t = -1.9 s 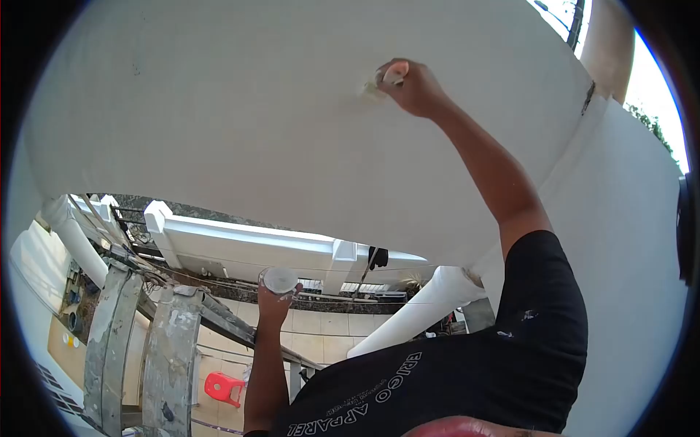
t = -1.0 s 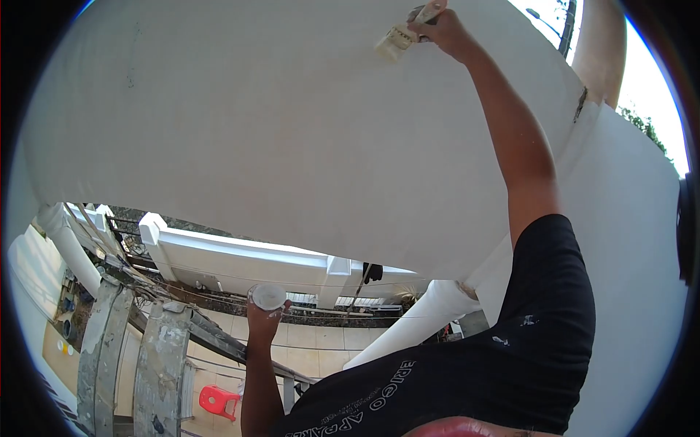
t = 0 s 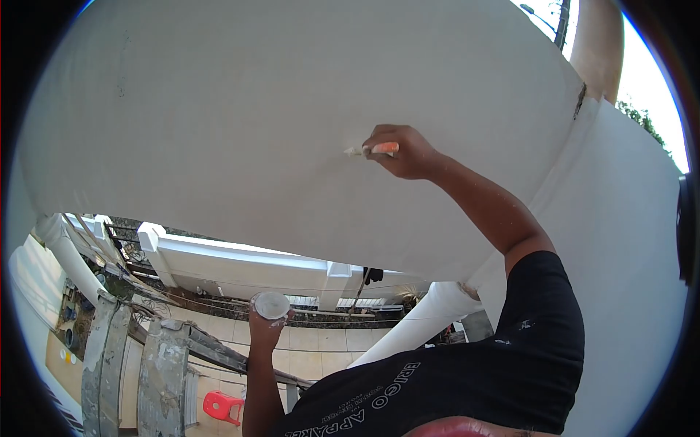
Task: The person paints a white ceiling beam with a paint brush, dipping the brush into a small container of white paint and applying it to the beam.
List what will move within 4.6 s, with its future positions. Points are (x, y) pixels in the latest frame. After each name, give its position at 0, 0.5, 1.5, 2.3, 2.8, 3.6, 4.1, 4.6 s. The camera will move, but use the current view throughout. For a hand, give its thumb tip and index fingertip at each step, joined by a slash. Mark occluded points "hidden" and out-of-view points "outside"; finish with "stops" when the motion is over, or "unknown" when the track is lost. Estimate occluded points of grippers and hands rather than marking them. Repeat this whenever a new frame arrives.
paint brush with orange-tipped handle: (370, 150) (400, 69) (336, 282) (317, 278) (342, 273) (350, 283) (338, 311) (321, 307)
small plastic cup of white paint: (271, 307) (269, 307) (279, 310) (284, 307) (267, 310) (285, 315) (291, 326) (289, 322)
left hand: (292, 314)/(269, 296) (289, 315)/(267, 299) (290, 317)/(268, 292) (285, 315)/(279, 289) (282, 323)/(267, 298) (297, 322)/(275, 297) (311, 330)/(281, 302) (305, 325)/(286, 301)
right hand: (372, 158)/(368, 152) (403, 82)/(396, 76) (339, 273)/(338, 267) (316, 291)/(314, 278) (346, 269)/(347, 261) (353, 284)/(354, 272) (337, 324)/(330, 309) (314, 324)/(311, 308)

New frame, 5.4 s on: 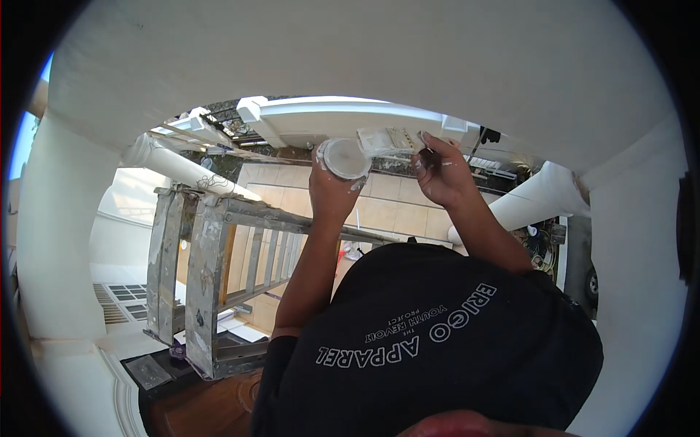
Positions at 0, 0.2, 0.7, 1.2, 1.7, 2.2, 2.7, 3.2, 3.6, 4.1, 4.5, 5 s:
paint brush with orange-tipped handle: (413, 143) (462, 79) hidden outside (426, 58) (424, 28) outside hidden (440, 70) (438, 85) hidden (375, 21)
small plastic cup of white paint: (346, 160) (328, 147) (325, 143) (330, 144) (326, 143) (327, 144) (327, 145) (323, 147) (327, 147) stops
left hand: (370, 169)/(334, 141) (353, 157)/(324, 133) (349, 153)/(322, 130) (352, 154)/(326, 130) (348, 153)/(324, 128) (347, 155)/(323, 128) (347, 159)/(324, 131) (347, 157)/(322, 132) (352, 157)/(328, 135) (347, 159)/(324, 135) stops
right hand: (427, 134)/(424, 139) (477, 78)/(474, 79) unknown

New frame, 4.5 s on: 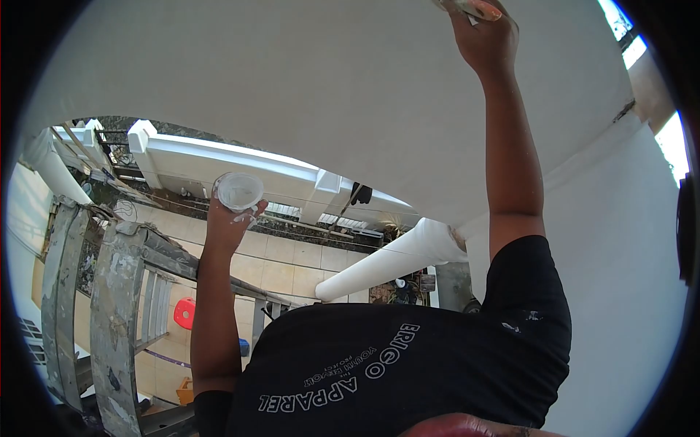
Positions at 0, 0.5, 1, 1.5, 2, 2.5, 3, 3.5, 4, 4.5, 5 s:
paint brush with orange-tipped handle: (465, 5) (331, 81) outside outside (381, 235) (391, 240) (380, 246) (385, 258) (376, 243) (390, 235) (375, 258)
small plastic cup of white paint: (238, 192) (242, 192) (238, 192) (231, 192) (233, 202) (286, 226) (308, 243) (305, 236) (307, 241) (308, 244) (313, 250)
left hand: (262, 204)/(239, 179) (256, 207)/(237, 177) (262, 204)/(237, 178) (255, 202)/(237, 180) (254, 215)/(236, 187) (308, 245)/(289, 217) (329, 264)/(308, 228) (326, 255)/(306, 220) (323, 258)/(309, 222) (327, 264)/(310, 231) (327, 270)/(319, 230)
right hand: (445, 12)/(448, 0) (335, 88)/(328, 85) (394, 4)/outside outside (376, 234)/(381, 231) (398, 239)/(398, 238) (393, 248)/(396, 241) (383, 265)/(389, 259) (395, 244)/(391, 242) (406, 245)/(402, 237) (370, 267)/(381, 250)

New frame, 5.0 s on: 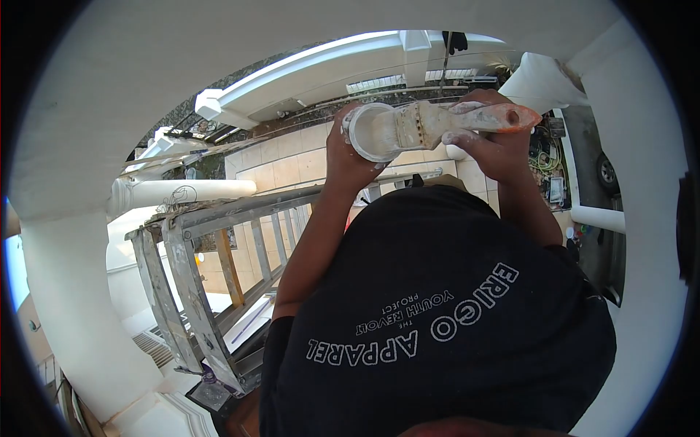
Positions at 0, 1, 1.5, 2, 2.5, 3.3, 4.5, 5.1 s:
paint brush with orange-tipped handle: (446, 123) (438, 123) (434, 117) (442, 111) (436, 103) (412, 46) hidden hidden
small plastic cup of white paint: (373, 132) (374, 128) (374, 127) (371, 124) (360, 115) (332, 81) (258, 71) (256, 71)
left hand: (402, 149)/(368, 107) (396, 143)/(365, 105) (389, 138)/(358, 103) (390, 136)/(356, 100) (391, 128)/(347, 100) (356, 80)/(337, 56) (286, 74)/(257, 55) (286, 75)/(257, 58)
right hand: (444, 138)/(452, 111) (435, 136)/(446, 110) (436, 117)/(432, 104) (440, 107)/(440, 96) (452, 100)/(439, 91) (439, 47)/(422, 50) unknown

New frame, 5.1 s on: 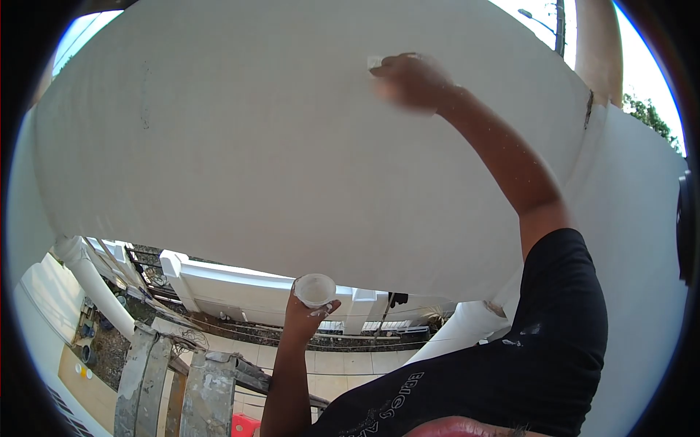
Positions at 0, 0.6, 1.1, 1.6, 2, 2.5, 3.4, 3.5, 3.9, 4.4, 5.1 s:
paint brush with orange-tipped handle: (378, 71) (398, 46) (368, 56) outside (431, 58) (400, 124) (477, 1) (467, 1) (410, 166) (386, 257) (338, 275)
right hand: (390, 81)/(382, 77) (406, 53)/(397, 45) (378, 66)/(373, 61) outside (421, 75)/(417, 66) (413, 120)/(396, 112) outside/(487, 3) outside/(479, 3) (417, 171)/(402, 159) (379, 264)/(373, 249) (326, 287)/(326, 278)

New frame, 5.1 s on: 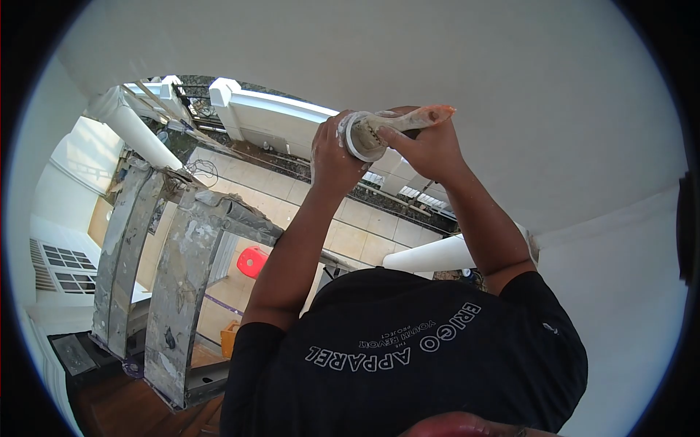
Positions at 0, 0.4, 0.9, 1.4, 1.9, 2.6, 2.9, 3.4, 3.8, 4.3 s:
paint brush with orange-tipped handle: (399, 123) (410, 126) (425, 127) (430, 111) hidden hidden outside (422, 11) (399, 14) outside
left hand: (377, 148)/(356, 113) (369, 150)/(342, 110) (370, 144)/(339, 113) (372, 148)/(355, 119) (373, 148)/(356, 117) (378, 150)/(360, 119) (380, 149)/(360, 119) (370, 150)/(359, 117) (375, 148)/(356, 118) (384, 151)/(364, 120)
right hand: (378, 134)/(382, 122) (421, 121)/(416, 123) (432, 123)/(427, 125) (443, 107)/(434, 112) unknown

